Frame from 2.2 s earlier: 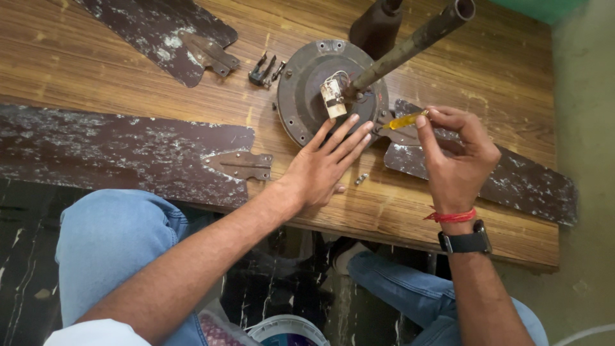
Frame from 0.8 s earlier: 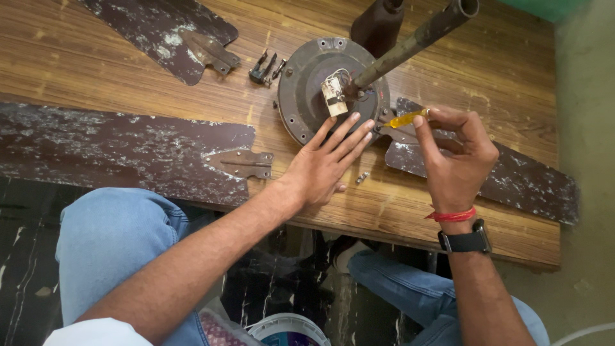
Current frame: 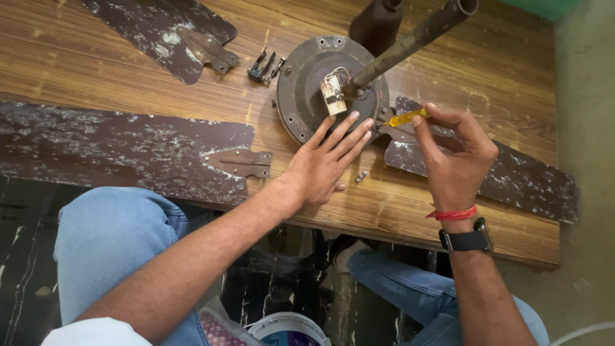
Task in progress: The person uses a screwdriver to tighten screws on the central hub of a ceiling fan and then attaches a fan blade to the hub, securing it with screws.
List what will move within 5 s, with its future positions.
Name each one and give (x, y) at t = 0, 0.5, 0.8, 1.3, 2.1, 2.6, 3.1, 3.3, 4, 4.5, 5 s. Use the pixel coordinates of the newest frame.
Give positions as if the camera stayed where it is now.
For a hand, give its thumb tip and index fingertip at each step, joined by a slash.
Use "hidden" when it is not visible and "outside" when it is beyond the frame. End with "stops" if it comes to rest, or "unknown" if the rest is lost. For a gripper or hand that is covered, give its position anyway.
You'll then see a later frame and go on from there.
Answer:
yellow screwdriver: (404, 118) (405, 117) (404, 118) (405, 120) (404, 118) (405, 118) (405, 120) (406, 120) (436, 132) (423, 169) (433, 152)
ceiling fan hub with downrod: (332, 91) (332, 91) (332, 91) (332, 91) (332, 91) (332, 91) (332, 91) (332, 91) (332, 91) (348, 102) (346, 100)
left hand: (344, 187)/(367, 135) (344, 187)/(368, 134) (343, 186)/(368, 134) (345, 189)/(368, 134) (343, 187)/(368, 134) (343, 188)/(368, 133) (344, 188)/(368, 133) (343, 189)/(368, 132) (337, 191)/(370, 135) (313, 157)/(323, 99) (328, 156)/(318, 98)
right hand: (420, 118)/(426, 109) (415, 121)/(428, 110) (415, 122)/(427, 111) (416, 119)/(429, 111) (416, 119)/(428, 108) (416, 118)/(432, 112) (419, 118)/(435, 114) (420, 117)/(436, 115) (471, 119)/(477, 111) (399, 176)/(414, 170) (415, 154)/(427, 146)

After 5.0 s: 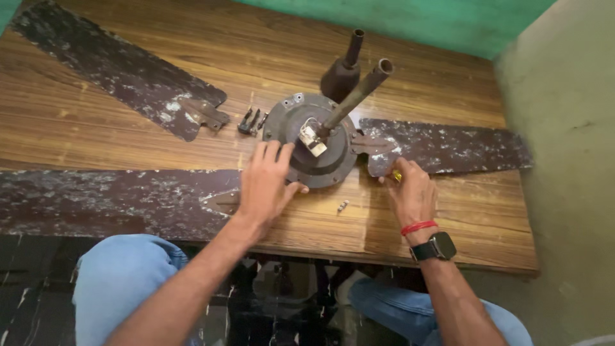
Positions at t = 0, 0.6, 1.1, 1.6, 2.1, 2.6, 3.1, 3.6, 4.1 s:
yellow screwdriver: (397, 176) (364, 198) (369, 196) (356, 191) (296, 206) (326, 229) (339, 229) (333, 192) (337, 188)
worn brown fan blade: (106, 204) (106, 204) (106, 204) (106, 208) (115, 216) (132, 208) (48, 229) outside (164, 315)
small metal screw: (345, 204) (345, 204) (351, 201) hidden hidden hidden hidden hidden (319, 176)
left hand: (305, 188)/(289, 141) (301, 195)/(292, 144) (296, 200)/(289, 146) (255, 223)/(255, 184) (264, 219)/(269, 187) (241, 215)/(244, 229) (179, 209)/(186, 193) (251, 270)/(253, 260) (261, 267)/(262, 255)
right hand: (382, 179)/(392, 171) (348, 210)/(347, 195) (351, 203)/(352, 195) (343, 196)/(337, 187) (276, 203)/(275, 205) (300, 184)/(294, 189) (315, 181)/(306, 184) (308, 184)/(308, 178) (313, 185)/(323, 175)

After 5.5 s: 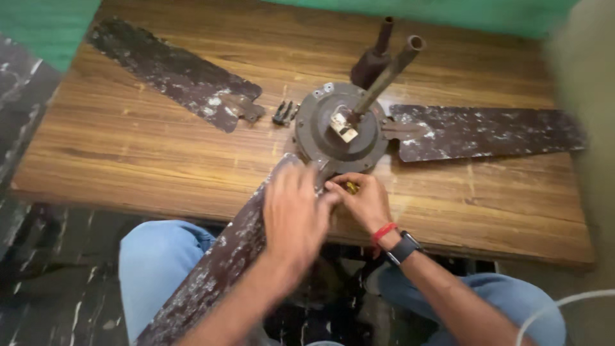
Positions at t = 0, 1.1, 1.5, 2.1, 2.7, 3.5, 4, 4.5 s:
yellow screwdriver: (353, 186) (356, 179) (357, 179) (357, 180) (354, 180) (356, 177) (359, 168) (359, 169)
worn brown fan blade: (227, 261) (264, 259) (264, 262) (264, 260) (261, 263) (264, 263) (268, 257) (268, 252)
left hand: (335, 195)/(312, 164) (325, 186)/(309, 166) (327, 183)/(312, 167) (330, 184)/(314, 169) (329, 185)/(310, 167) (328, 183)/(310, 167) (331, 174)/(311, 163) (329, 174)/(313, 161)
right hand: (328, 185)/(333, 182) (339, 179)/(341, 167) (338, 175)/(341, 165) (339, 176)/(342, 166) (339, 176)/(341, 166) (340, 176)/(342, 163) (342, 168)/(347, 155) (339, 167)/(342, 151)

